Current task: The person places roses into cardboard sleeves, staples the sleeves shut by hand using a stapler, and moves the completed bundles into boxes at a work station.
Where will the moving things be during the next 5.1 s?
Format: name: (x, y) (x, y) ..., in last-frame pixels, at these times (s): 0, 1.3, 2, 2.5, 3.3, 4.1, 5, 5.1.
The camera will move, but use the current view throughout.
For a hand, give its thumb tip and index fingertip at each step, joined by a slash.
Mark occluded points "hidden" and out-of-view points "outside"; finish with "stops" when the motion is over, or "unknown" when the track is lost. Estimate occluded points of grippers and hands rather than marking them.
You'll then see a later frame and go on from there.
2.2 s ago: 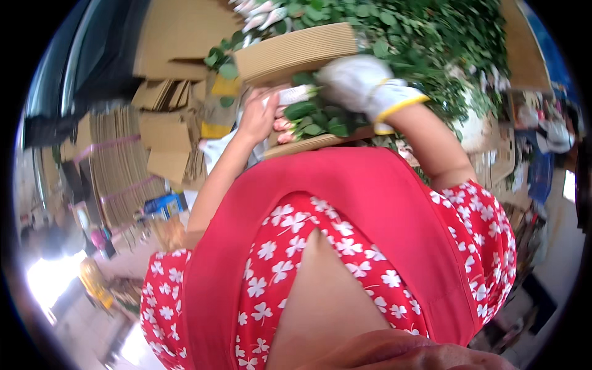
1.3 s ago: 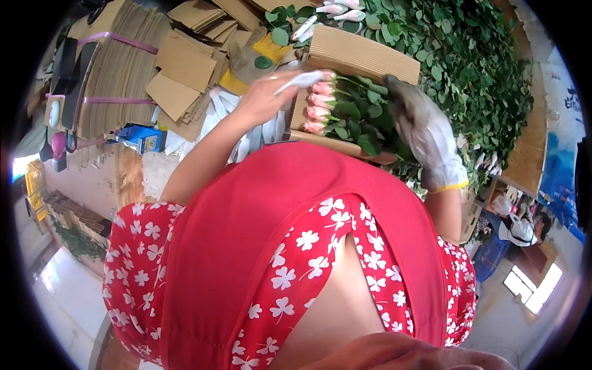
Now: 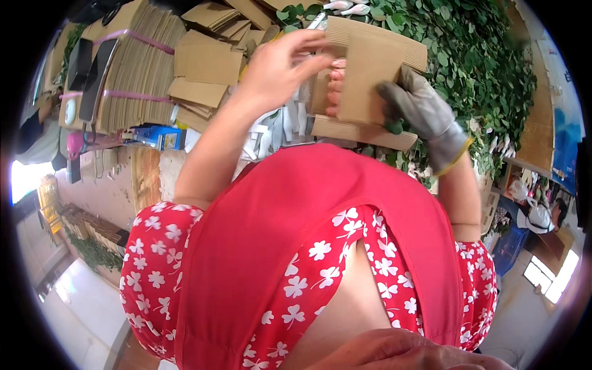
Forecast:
brown corrugated cardboard sleeve with roses: (368, 85) (366, 89) (353, 87) (364, 92) (355, 90) (356, 94) (353, 89) (353, 87)
gray stapler: hidden hidden hidden hidden (256, 127) (305, 93) (295, 122) (302, 123)
left hand: (320, 57)/(323, 54) (311, 102)/(323, 98) (335, 106)/(352, 66) (345, 77)/(342, 63) (262, 144)/(237, 129) (280, 118)/(296, 82) (272, 138)/(285, 110) (279, 133)/(297, 109)
right hand: (379, 90)/(375, 81) (343, 137)/(339, 114) (351, 86)/(355, 75) (354, 101)/(360, 60) (349, 69)/(355, 60) (350, 80)/(356, 68) (353, 73)/(359, 64) (355, 71)/(360, 63)

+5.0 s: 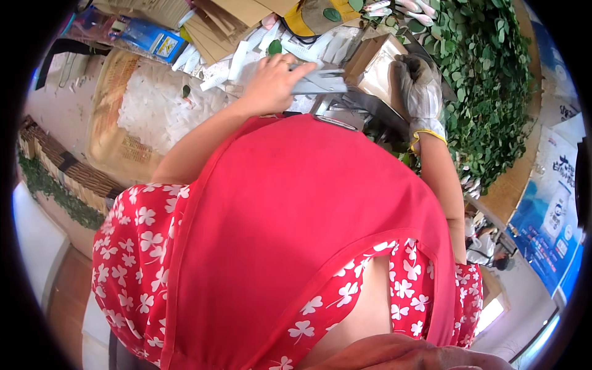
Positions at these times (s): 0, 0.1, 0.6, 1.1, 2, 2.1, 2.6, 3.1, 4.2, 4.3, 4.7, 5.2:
brown corrugated cardboard sleeve with roses: (387, 78) (386, 76) (384, 75) (382, 74) (391, 80) (393, 80) (401, 94) (388, 81) (398, 85) stops
gray stapler: (314, 82) (322, 85) (311, 86) (317, 85) (350, 32) (348, 32) (390, 57) (439, 95) (455, 155) (448, 168) (317, 99) (309, 75)
pile of white mesh bud covers: (242, 69) (242, 69) (242, 69) (242, 69) (242, 69) (242, 69) hidden hidden (269, 70) (257, 69) (219, 83) (199, 99)
left hand: (281, 88)/(311, 65) (290, 86)/(323, 70) (279, 89)/(312, 69) (287, 84)/(309, 72) (328, 23)/(352, 21) (325, 24)/(344, 20) (402, 78)/(400, 70) (398, 111)/(410, 92) (303, 87)/(315, 67) (291, 96)/(306, 78) (248, 84)/(238, 71) (217, 107)/(219, 91)
right hand: (400, 65)/(406, 61) (401, 65)/(407, 60) (400, 65)/(407, 63) (399, 65)/(405, 61) (397, 71)/(405, 67) (396, 68)/(403, 64) (420, 85)/(430, 66) (442, 129)/(460, 98) (449, 168)/(448, 154) (439, 182)/(436, 163) (339, 109)/(335, 104) (311, 88)/(306, 92)

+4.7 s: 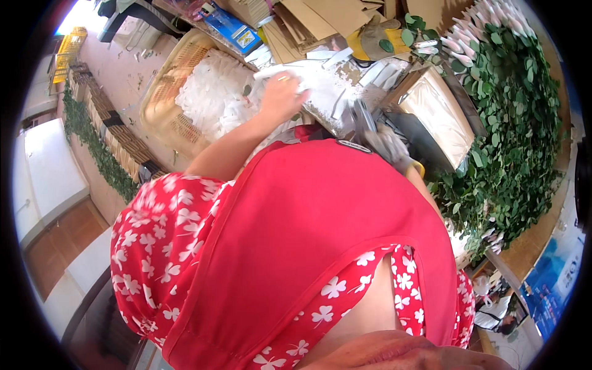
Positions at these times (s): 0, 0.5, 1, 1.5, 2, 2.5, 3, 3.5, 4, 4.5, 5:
gray stapler: (364, 120) (357, 96) (341, 73) stops
pile of white mesh bud covers: (282, 83) (264, 95) (260, 89) hidden hidden hidden hidden hidden hidden hidden hidden
left hand: (305, 94)/(300, 81) (274, 108)/(279, 95) (265, 91)/(259, 76) (271, 76)/(273, 76) (251, 44)/(253, 48) (410, 105)/(415, 105) (452, 118)/(451, 112) (478, 126)/(485, 124) (346, 132)/(353, 133) (266, 58)/(269, 53) (255, 46)/(261, 49)
right hand: (381, 131)/(378, 127) (360, 109)/(355, 113) (280, 105)/(277, 97) (262, 30)/(251, 20) (296, 90)/(297, 94) (400, 156)/(392, 152) (434, 168)/(425, 163) (411, 171)/(409, 168) (392, 170)/(391, 163) (248, 33)/(259, 24) (271, 82)/(272, 89)

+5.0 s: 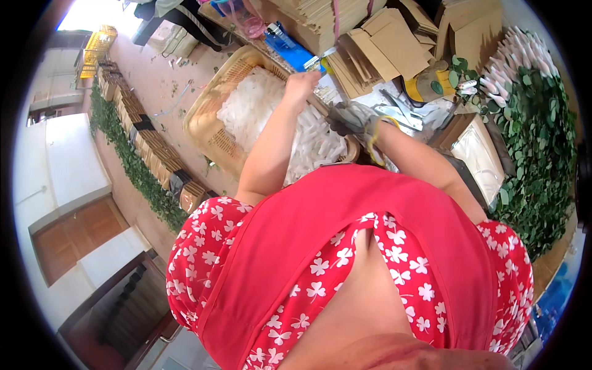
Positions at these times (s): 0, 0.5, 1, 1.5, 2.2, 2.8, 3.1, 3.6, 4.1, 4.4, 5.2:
brown corrugated cardboard sleeve with roses: (476, 155) (476, 155) (476, 155) (476, 155) (476, 155) (475, 157) (471, 160) (464, 147) (496, 181) (520, 206) (459, 336)
left hand: (315, 74)/(319, 77) (293, 51)/(295, 53) (293, 56)/(293, 60) (299, 69)/(328, 78) (313, 82)/(321, 84) (474, 125)/(481, 121) (461, 122)/(469, 114) (429, 80)/(432, 87) (480, 101)/(476, 122) (517, 149)/(518, 168) (474, 340)/(487, 346)
right hand: (333, 113)/(331, 120) (362, 143)/(362, 150) (310, 69)/(313, 55) (317, 69)/(318, 75) (329, 106)/(331, 114) (475, 161)/(471, 162) (483, 180)/(485, 175) (433, 128)/(436, 114) (539, 192)/(552, 175) (550, 229)/(553, 212) (470, 327)/(477, 319)

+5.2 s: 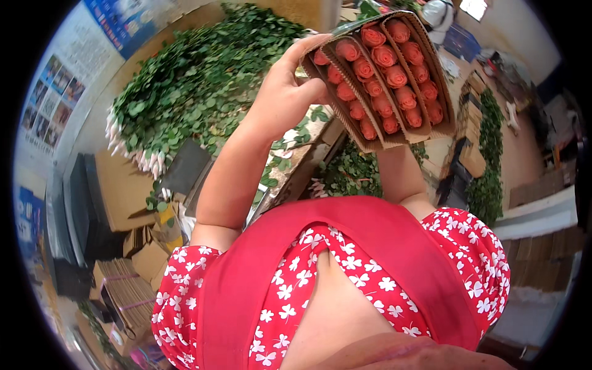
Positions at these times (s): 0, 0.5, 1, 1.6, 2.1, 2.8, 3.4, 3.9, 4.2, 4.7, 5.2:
brown corrugated cardboard sleeve with roses: (379, 81) (423, 169) (405, 330) (411, 301) (411, 301) (412, 302) (412, 302) hidden hidden hidden hidden
tan plastic basket of white bud covers: hidden hidden hidden hidden hidden hidden (259, 319) (269, 330) (268, 325) (278, 320) (275, 318)
left hand: (320, 85)/(327, 42) (390, 137)/(407, 134) (402, 290)/(414, 301) (387, 287)/(386, 286) (394, 283)/(389, 285) (370, 264)/(370, 262) (299, 287)/(290, 296) (299, 280)/(294, 283) (303, 275)/(298, 278) (308, 266)/(299, 271) (311, 260)/(297, 268)
right hand: (371, 65)/(363, 60) (433, 158)/(435, 155) (413, 336)/(409, 344) (403, 311)/(403, 321) (404, 301)/(407, 308) (406, 308)/(401, 311) (442, 250)/(441, 248) (382, 201)/(378, 202) (373, 179)/(374, 179) (291, 260)/(288, 263) (270, 299)/(265, 300)

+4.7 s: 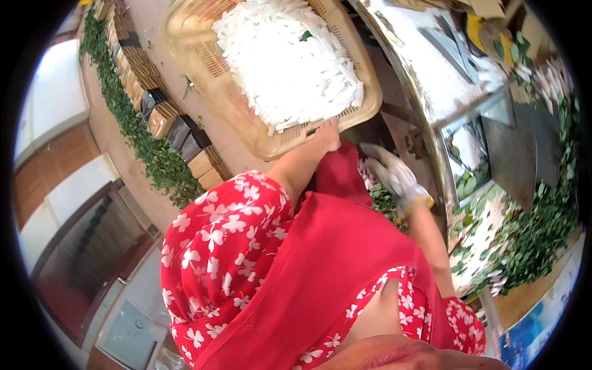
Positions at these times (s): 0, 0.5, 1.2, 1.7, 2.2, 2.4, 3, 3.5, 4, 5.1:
tan plastic basket of white bud covers: (276, 69) (279, 67) (274, 48) (283, 35) outside stops
small brown cardboard strip: hidden hidden hidden hidden hidden outside hidden hidden (542, 161) (542, 132)
black corrugated sheet: hidden hidden hidden hidden hidden hidden hidden hidden (530, 136) (498, 150)
left hand: (336, 138)/(333, 122) (343, 148)/(340, 124) (287, 132)/(290, 124) (348, 114)/(344, 109) (449, 5)/outside (451, 10)/outside (456, 44)/(452, 38) (523, 31)/(517, 23) (499, 132)/(484, 131) (476, 105)/(485, 104)
right hand: (373, 163)/(368, 149) (309, 68)/(308, 58) (397, 174)/(390, 164) (515, 241)/(520, 226) unknown

